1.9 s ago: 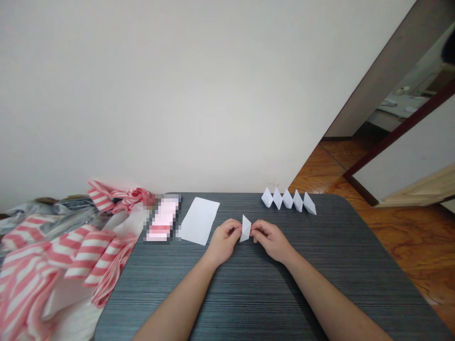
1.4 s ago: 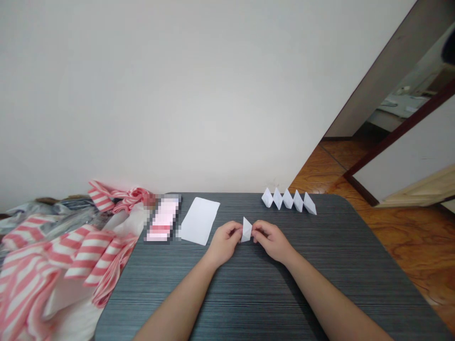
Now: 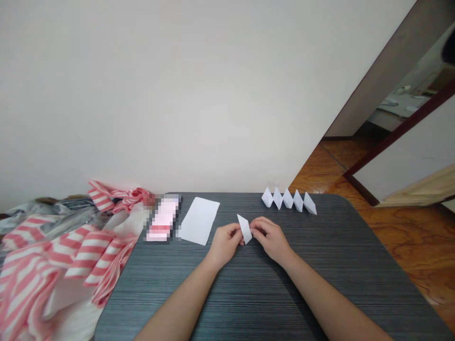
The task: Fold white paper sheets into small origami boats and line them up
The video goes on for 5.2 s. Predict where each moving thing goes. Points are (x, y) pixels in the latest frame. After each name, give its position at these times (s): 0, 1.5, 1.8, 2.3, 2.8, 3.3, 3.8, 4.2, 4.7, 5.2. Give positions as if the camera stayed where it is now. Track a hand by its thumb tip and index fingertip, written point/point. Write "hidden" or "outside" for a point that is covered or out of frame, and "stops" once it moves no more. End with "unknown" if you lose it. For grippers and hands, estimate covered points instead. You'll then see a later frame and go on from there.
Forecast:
white paper boat: (245, 229) (244, 232) (244, 232) (244, 232) (245, 232) (244, 232) (245, 229) (249, 231) (254, 212) (290, 188)
left hand: (243, 230)/(248, 237) (246, 236)/(248, 234) (245, 235)/(248, 234) (244, 235)/(248, 234) (245, 235)/(248, 234) (243, 236)/(249, 233) (242, 231)/(247, 231) (244, 232)/(251, 232) (233, 223)/(235, 217) (237, 225)/(239, 221)
right hand: (254, 229)/(250, 231) (253, 232)/(247, 231) (253, 232)/(248, 232) (252, 233)/(248, 234) (253, 233)/(249, 234) (253, 233)/(250, 236) (253, 232)/(249, 232) (261, 227)/(256, 213) (262, 222)/(258, 221) (297, 205)/(296, 200)

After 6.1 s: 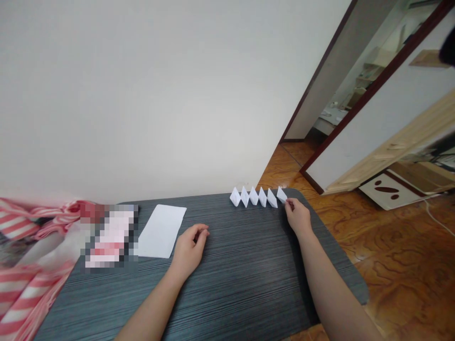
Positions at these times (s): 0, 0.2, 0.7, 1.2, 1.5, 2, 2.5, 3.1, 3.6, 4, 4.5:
white paper sheet: (161, 230) (161, 230) (161, 230) (161, 230) (158, 230) (159, 230) (160, 225) (187, 221) (219, 221) (223, 226) (222, 226)
stack of white paper: (161, 232) (161, 232) (161, 232) (161, 232) (161, 232) (161, 232) (161, 230) (173, 223) (173, 223) (176, 221) (157, 225)
left hand: (207, 232)/(209, 229) (206, 232)/(209, 229) (205, 233)/(208, 228) (179, 226)/(181, 217) (174, 227)/(167, 216) (175, 226)/(171, 218) (172, 224)/(172, 214) (174, 224)/(184, 215) (197, 230)/(205, 222) (192, 236)/(201, 223) (178, 237)/(185, 227)
right hand: (288, 204)/(286, 202) (287, 205)/(286, 202) (287, 203)/(287, 197) (223, 229)/(218, 227) (224, 227)/(219, 227) (226, 224)/(222, 225) (226, 224)/(222, 227) (226, 225)/(222, 224) (229, 221)/(227, 222) (233, 219)/(230, 216) (232, 220)/(228, 216)

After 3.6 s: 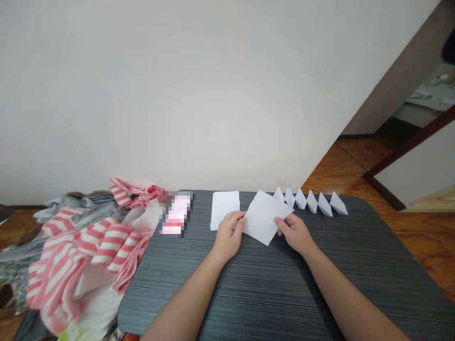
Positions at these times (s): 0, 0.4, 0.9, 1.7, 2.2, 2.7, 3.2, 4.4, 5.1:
white paper sheet: (265, 217) (268, 224) (267, 224) (258, 225) (259, 234) (259, 233) (262, 231) (265, 227) (265, 228)
stack of white paper: (225, 209) (225, 210) (210, 210) stops
left hand: (245, 221)/(251, 215) (238, 227)/(246, 217) (225, 225)/(231, 217) (246, 221)/(248, 220) (241, 223)/(248, 221) (247, 225)/(247, 217) (249, 225)/(248, 214) (250, 227)/(251, 226) (250, 228)/(251, 229)

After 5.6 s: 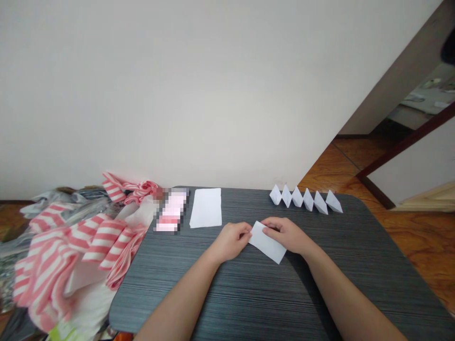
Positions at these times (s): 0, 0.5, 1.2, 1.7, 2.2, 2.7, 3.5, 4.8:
white paper sheet: (268, 242) (268, 242) (270, 246) (268, 241) (266, 240) (264, 235) (261, 231) (255, 245)
left hand: (251, 234)/(254, 238) (251, 235)/(253, 238) (251, 238)/(254, 240) (251, 235)/(253, 237) (250, 232)/(251, 234) (248, 229)/(249, 230) (245, 226)/(246, 226) (251, 229)/(254, 233)
right hand: (265, 230)/(259, 230) (265, 227)/(261, 232) (263, 226)/(259, 231) (265, 226)/(263, 233) (268, 226)/(266, 232) (270, 227)/(266, 231) (272, 223)/(271, 232) (261, 231)/(258, 238)

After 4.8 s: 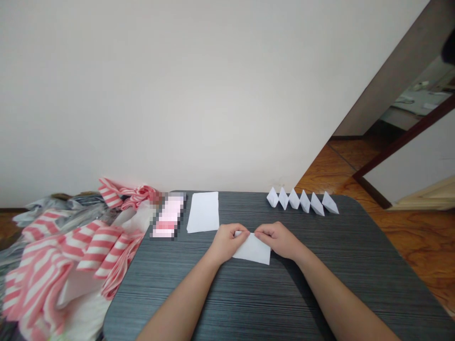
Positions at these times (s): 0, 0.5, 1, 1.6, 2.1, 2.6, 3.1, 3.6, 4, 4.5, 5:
white paper sheet: (252, 248) (251, 246) (252, 244) (250, 236) (250, 234) (251, 230) (251, 235) (249, 234) stops
left hand: (248, 232)/(251, 236) (247, 231)/(251, 237) (243, 227)/(247, 234) (237, 220)/(239, 226) (243, 226)/(242, 228) (244, 227)/(246, 231) (239, 224)/(245, 225) (243, 227)/(244, 222) (242, 226)/(242, 222) (243, 227)/(242, 219) (244, 227)/(242, 225)
right hand: (258, 234)/(255, 241) (259, 232)/(257, 240) (260, 230)/(258, 238) (264, 229)/(264, 238) (261, 232)/(261, 237) (261, 228)/(260, 231) (263, 229)/(256, 229) (262, 229)/(253, 227) (259, 231)/(256, 233) (260, 229)/(256, 231) (257, 231)/(259, 237)

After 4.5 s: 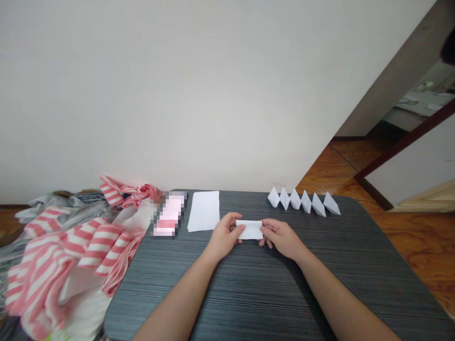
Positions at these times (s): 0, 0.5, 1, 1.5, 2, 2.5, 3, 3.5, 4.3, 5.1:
white paper sheet: (250, 230) (249, 230) (249, 231) (250, 233) (251, 233) (251, 233) (251, 234) (251, 241) (252, 237) (250, 233)
left hand: (244, 226)/(243, 219) (245, 226)/(243, 225) (245, 228)/(244, 226) (246, 229)/(245, 228) (246, 229)/(245, 228) (246, 229)/(245, 228) (246, 230)/(246, 229) (251, 231)/(252, 236) (245, 226)/(247, 234) (241, 222)/(243, 230)

